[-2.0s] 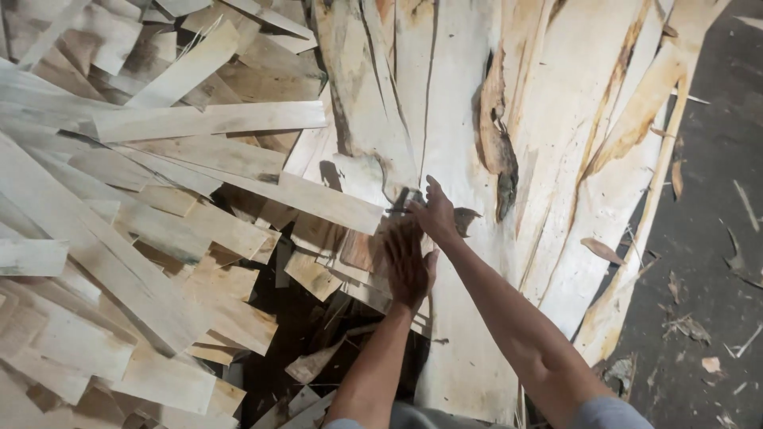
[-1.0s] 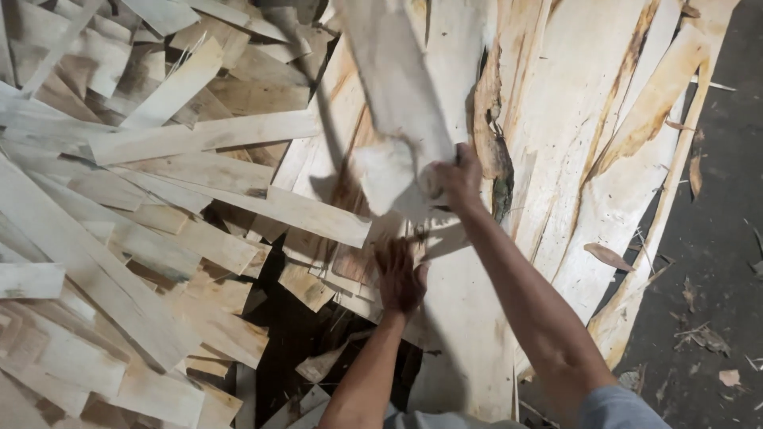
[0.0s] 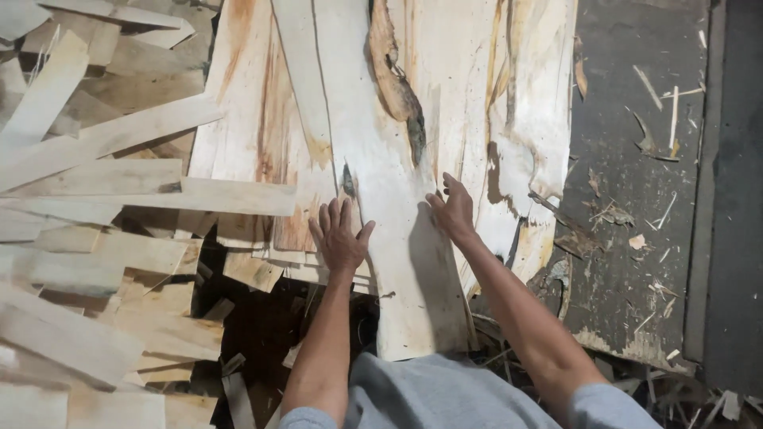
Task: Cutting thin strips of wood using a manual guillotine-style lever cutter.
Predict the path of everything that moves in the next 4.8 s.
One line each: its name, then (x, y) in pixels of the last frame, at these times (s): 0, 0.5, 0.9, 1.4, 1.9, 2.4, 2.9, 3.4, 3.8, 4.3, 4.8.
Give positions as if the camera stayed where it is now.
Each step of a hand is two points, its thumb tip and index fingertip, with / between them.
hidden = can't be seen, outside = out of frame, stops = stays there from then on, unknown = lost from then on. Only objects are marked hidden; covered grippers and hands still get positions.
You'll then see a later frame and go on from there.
pale wood veneer piece: (536, 101) (537, 92) (583, 127) (633, 223) (621, 264) (644, 311) (721, 347) (657, 295) (716, 307) outside (732, 318)
left hand: (372, 225)/(344, 201) (372, 226)/(347, 207) (373, 224)/(348, 204) (388, 213)/(365, 189) (532, 321)/(523, 310) (571, 351)/(545, 321) (655, 340)/(611, 313) (608, 356)/(593, 312) (631, 326)/(608, 335) (710, 355)/(692, 327) (661, 351)/(645, 337)
right hand: (428, 196)/(448, 172) (490, 198)/(519, 170) (605, 180)/(600, 190) (617, 324)/(616, 325) (613, 391)/(614, 391) outside outside (633, 411)/(664, 398) outside/(697, 424) outside outside/(691, 419)

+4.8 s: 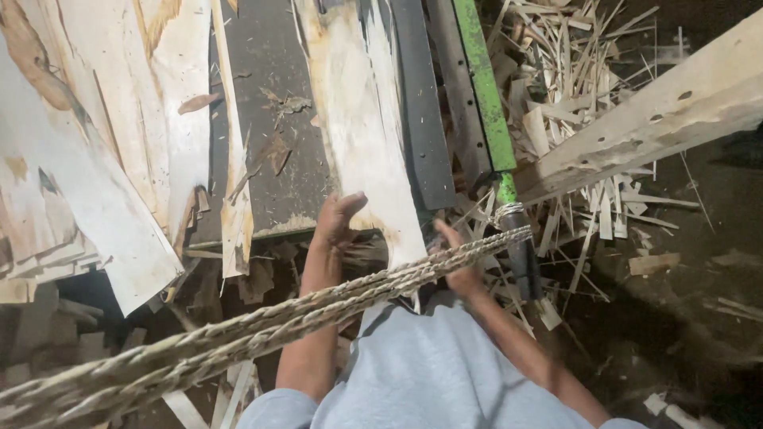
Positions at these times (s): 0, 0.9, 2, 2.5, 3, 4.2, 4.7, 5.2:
pale wood veneer piece: (364, 137) (374, 156) (414, 122) (423, 102) (422, 102) (358, 164) (320, 149) (310, 155)
green cutter lever with blade: (483, 95) (483, 95) (452, 73) (442, 68) (446, 83) (453, 73) stops
left hand: (364, 193)/(366, 187) (358, 210)/(358, 195) (411, 182)/(403, 172) (422, 155)/(417, 148) (421, 157)/(415, 151) (317, 233)/(312, 208) (340, 241)/(311, 202) (299, 223)/(301, 199)
right hand: (429, 251)/(427, 237) (494, 252)/(498, 249) (533, 219)/(518, 207) (493, 248)/(508, 216) (487, 256)/(503, 227) (497, 254)/(510, 228) (505, 251)/(513, 227) (508, 252)/(519, 229)

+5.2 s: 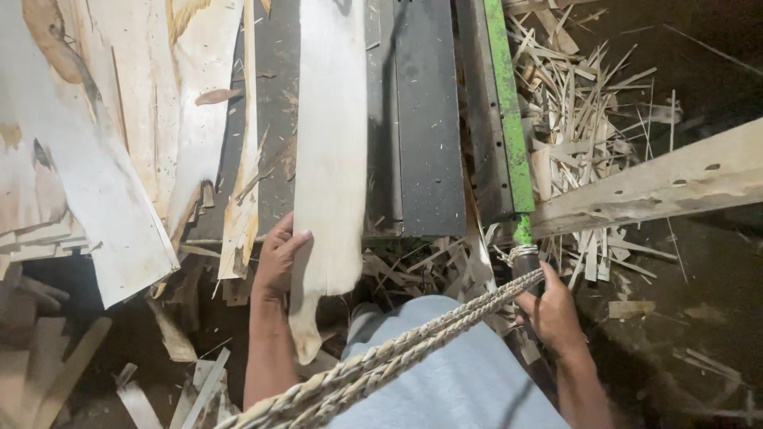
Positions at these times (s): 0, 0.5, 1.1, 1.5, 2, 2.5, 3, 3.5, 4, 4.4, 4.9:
pale wood veneer piece: (330, 167) (330, 209) (371, 215) (360, 259) (348, 154) (361, 152) (361, 153) (358, 154) (391, 154) (344, 134) (358, 124)
green cutter lever with blade: (507, 119) (510, 121) (514, 119) (511, 119) (503, 139) (504, 134) (530, 119) (505, 106) (508, 103) (505, 110) (512, 117)
left hand: (310, 234)/(314, 209) (306, 268)/(306, 240) (305, 284)/(311, 255) (297, 270)/(320, 249) (286, 146)/(297, 135) (305, 140)/(313, 127) (305, 144)/(306, 136) (302, 143)/(303, 136) (345, 188)/(348, 181) (303, 163)/(315, 149) (318, 158)/(332, 148)
right hand: (513, 288)/(524, 266) (516, 285)/(520, 268) (513, 283)/(529, 258) (513, 286)/(530, 261) (497, 288)/(518, 264) (502, 282)/(526, 260) (528, 283)/(557, 253) (504, 270)/(521, 251) (507, 277)/(527, 256) (507, 277)/(531, 254) (502, 279)/(523, 260)

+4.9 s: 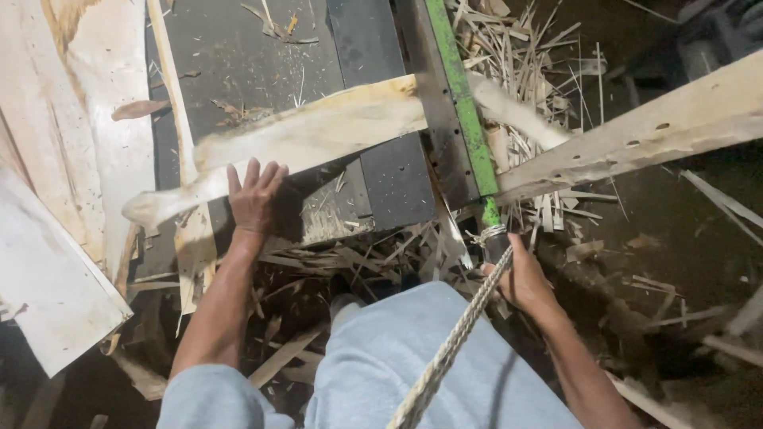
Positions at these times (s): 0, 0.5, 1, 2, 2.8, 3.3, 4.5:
pale wood veneer piece: (304, 137) (317, 131) (313, 130) (377, 112) (384, 115) (316, 96) (311, 148)
green cutter lever with blade: (461, 107) (488, 101) (471, 99) (442, 105) (427, 120) (439, 114) (427, 125)
left hand: (268, 181)/(282, 168) (279, 176)/(290, 163) (268, 173)/(274, 154) (373, 154)/(358, 128) (372, 154)/(361, 129) (356, 141)/(348, 136) (350, 152)/(347, 161)
right hand: (483, 269)/(498, 245) (523, 250)/(533, 223) (493, 268)/(507, 256) (476, 268)/(488, 237) (446, 267)/(458, 255) (465, 268)/(475, 255) (460, 267)/(467, 254)

